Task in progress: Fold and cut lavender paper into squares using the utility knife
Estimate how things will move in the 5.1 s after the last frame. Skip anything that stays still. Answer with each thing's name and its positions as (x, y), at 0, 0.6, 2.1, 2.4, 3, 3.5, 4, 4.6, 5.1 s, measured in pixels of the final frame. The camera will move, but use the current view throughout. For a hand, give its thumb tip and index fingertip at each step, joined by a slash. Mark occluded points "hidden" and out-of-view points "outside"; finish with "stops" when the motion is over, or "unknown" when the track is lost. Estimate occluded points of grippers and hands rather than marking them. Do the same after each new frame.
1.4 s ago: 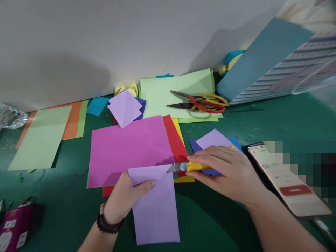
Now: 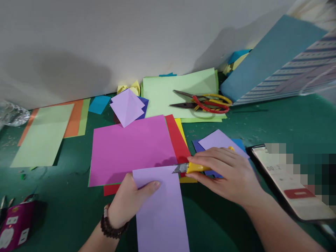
left hand: (160, 181)/(161, 176) (158, 181)/(158, 175) (162, 182)/(163, 175) (160, 180)/(161, 175) (164, 184)/(165, 176) (165, 183)/(166, 174) (163, 183)/(166, 175) (164, 185)/(168, 180) (163, 186)/(166, 178)
right hand: (191, 168)/(190, 161) (193, 169)/(191, 163) (197, 168)/(195, 161) (195, 168)/(192, 161) (180, 175)/(199, 169) (185, 172)/(190, 163) (183, 173)/(190, 165) (186, 174)/(193, 165) (188, 172)/(195, 165)

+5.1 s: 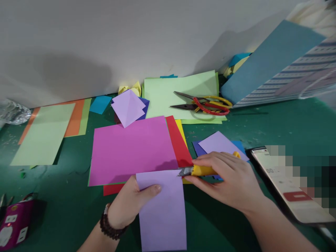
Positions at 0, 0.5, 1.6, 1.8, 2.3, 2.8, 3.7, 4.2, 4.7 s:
yellow utility knife: (204, 170) (198, 172) (196, 168) stops
left hand: (163, 186)/(166, 178) (166, 186)/(170, 178) (163, 184)/(166, 176) (165, 186)/(169, 175) (163, 180)/(169, 179) (163, 180)/(169, 180) (166, 182)/(172, 182) (164, 180)/(170, 181) (167, 182)/(171, 179)
right hand: (188, 173)/(195, 166) (189, 174)/(189, 167) (189, 168)/(191, 163) (186, 172)/(188, 166) (186, 170)/(188, 165) (187, 170)/(189, 163) (185, 172)/(186, 166) (187, 169)/(189, 163) (187, 171)/(189, 164)

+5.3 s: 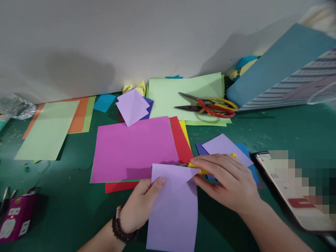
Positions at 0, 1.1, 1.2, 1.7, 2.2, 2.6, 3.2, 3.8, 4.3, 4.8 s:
yellow utility knife: (200, 169) (199, 167) (200, 167) (195, 168) (193, 169) (192, 169) (193, 168) (190, 170) (206, 150) (205, 152)
lavender paper strip: (173, 208) (175, 210) (174, 210) (176, 211) (176, 212) (177, 212) (177, 211) (180, 213) (179, 211) (171, 209)
left hand: (164, 177)/(171, 187) (165, 179)/(173, 190) (164, 178)/(172, 187) (168, 180)/(175, 194) (167, 180)/(173, 195) (167, 181)/(173, 196) (166, 180)/(171, 194) (168, 182)/(172, 198) (169, 182)/(174, 196) (175, 185)/(177, 184)
right hand: (195, 168)/(191, 162) (200, 168)/(193, 162) (200, 168)/(193, 161) (202, 169)/(189, 162) (203, 170)/(188, 162) (202, 170)/(187, 163) (200, 169)/(188, 162) (200, 172)/(187, 164) (202, 155)/(204, 145) (191, 166)/(189, 168)

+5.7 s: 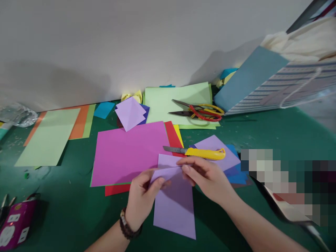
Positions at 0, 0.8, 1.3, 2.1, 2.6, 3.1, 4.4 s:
creased lavender paper square: (167, 174) (176, 179) (175, 175) (168, 173) (171, 179) (169, 196) (162, 171)
left hand: (163, 177)/(165, 174) (175, 200)/(165, 166) (172, 193)/(169, 172) (170, 189)/(164, 168) (166, 180)/(163, 183) (160, 174)/(158, 181) (143, 167)/(150, 164)
right hand: (183, 166)/(178, 165) (185, 172)/(176, 154) (186, 172)/(178, 148) (179, 176)/(170, 159) (179, 178)/(167, 159) (179, 188)/(162, 169) (177, 180)/(168, 158)

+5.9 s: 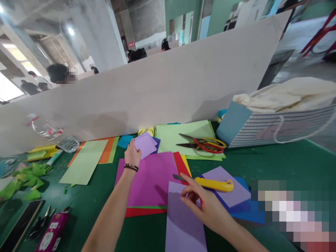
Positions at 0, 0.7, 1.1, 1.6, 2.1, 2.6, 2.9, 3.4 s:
lavender paper strip: (184, 219) (185, 223) (177, 223) (161, 201) (176, 249) (168, 229) (166, 225) (174, 234)
left hand: (138, 150)/(134, 138) (178, 212)/(171, 189) (173, 204)/(168, 179) (154, 193)/(152, 186) outside outside/(189, 243) outside/(187, 239) outside/(195, 250)
right hand: (183, 197)/(179, 175) (196, 197)/(195, 188) (192, 195)/(195, 195) (202, 220)/(183, 214) outside (200, 251)/(196, 220) outside/(196, 238) outside

